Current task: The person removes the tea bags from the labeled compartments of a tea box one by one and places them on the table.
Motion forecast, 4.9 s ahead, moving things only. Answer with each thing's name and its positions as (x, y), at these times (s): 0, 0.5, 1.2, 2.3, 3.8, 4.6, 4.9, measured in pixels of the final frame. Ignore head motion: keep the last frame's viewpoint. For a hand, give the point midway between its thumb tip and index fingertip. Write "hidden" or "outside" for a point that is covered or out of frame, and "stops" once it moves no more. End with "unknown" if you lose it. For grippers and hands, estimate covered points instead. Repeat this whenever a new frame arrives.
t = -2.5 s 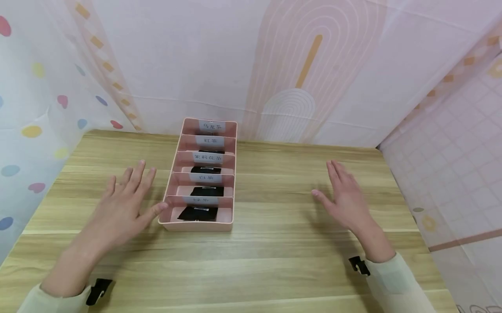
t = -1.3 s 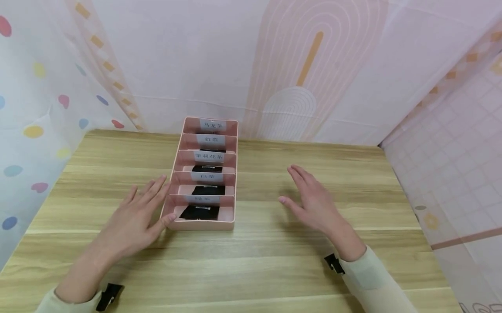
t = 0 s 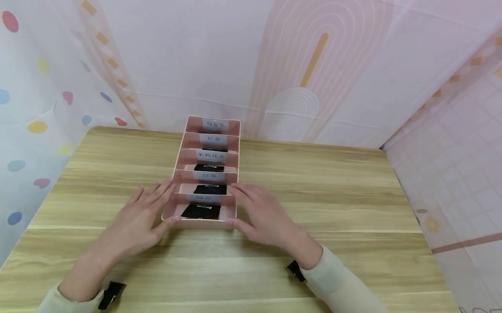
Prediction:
green and black green tea sachet: (202, 211) (202, 211) (197, 213) (200, 215) (233, 181) (250, 169) (257, 168)
right hand: (217, 202) (198, 215) (196, 220) (199, 213) (236, 174) (252, 161) (258, 159)

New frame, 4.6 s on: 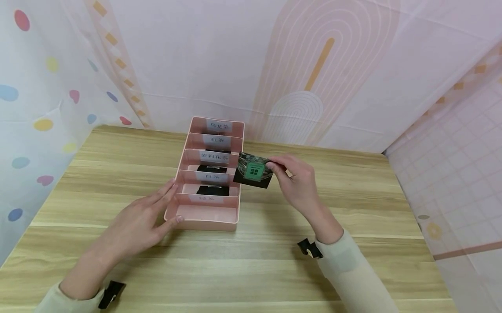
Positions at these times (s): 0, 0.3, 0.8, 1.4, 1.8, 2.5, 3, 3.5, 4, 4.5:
green and black green tea sachet: (254, 170) (260, 170) (269, 171) (269, 175) (269, 177) (269, 179) stops
right hand: (256, 163) (262, 161) (268, 162) (268, 164) (267, 166) (267, 169) (266, 172) (267, 170) (270, 166) (271, 162)

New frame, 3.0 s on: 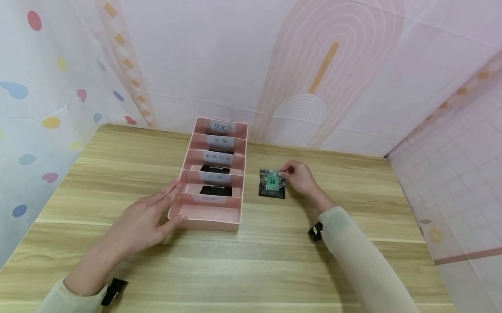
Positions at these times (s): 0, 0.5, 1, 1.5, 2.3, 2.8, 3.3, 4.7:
right hand: (268, 173) (270, 172) (273, 167) (273, 163) (270, 164) (260, 167) (242, 175) (204, 196)

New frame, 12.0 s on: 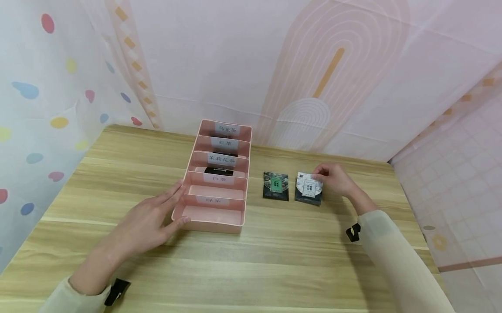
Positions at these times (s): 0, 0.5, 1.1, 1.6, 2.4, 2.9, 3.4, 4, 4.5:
right hand: (300, 177) (297, 178) (297, 180) (299, 178) (306, 174) (306, 171) (301, 169) (285, 166) (267, 165)

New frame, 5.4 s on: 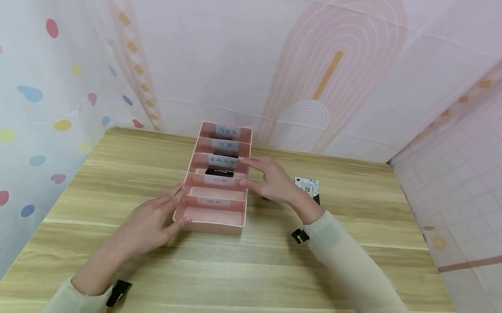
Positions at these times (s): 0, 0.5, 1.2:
right hand: (230, 171) (218, 172) (215, 176)

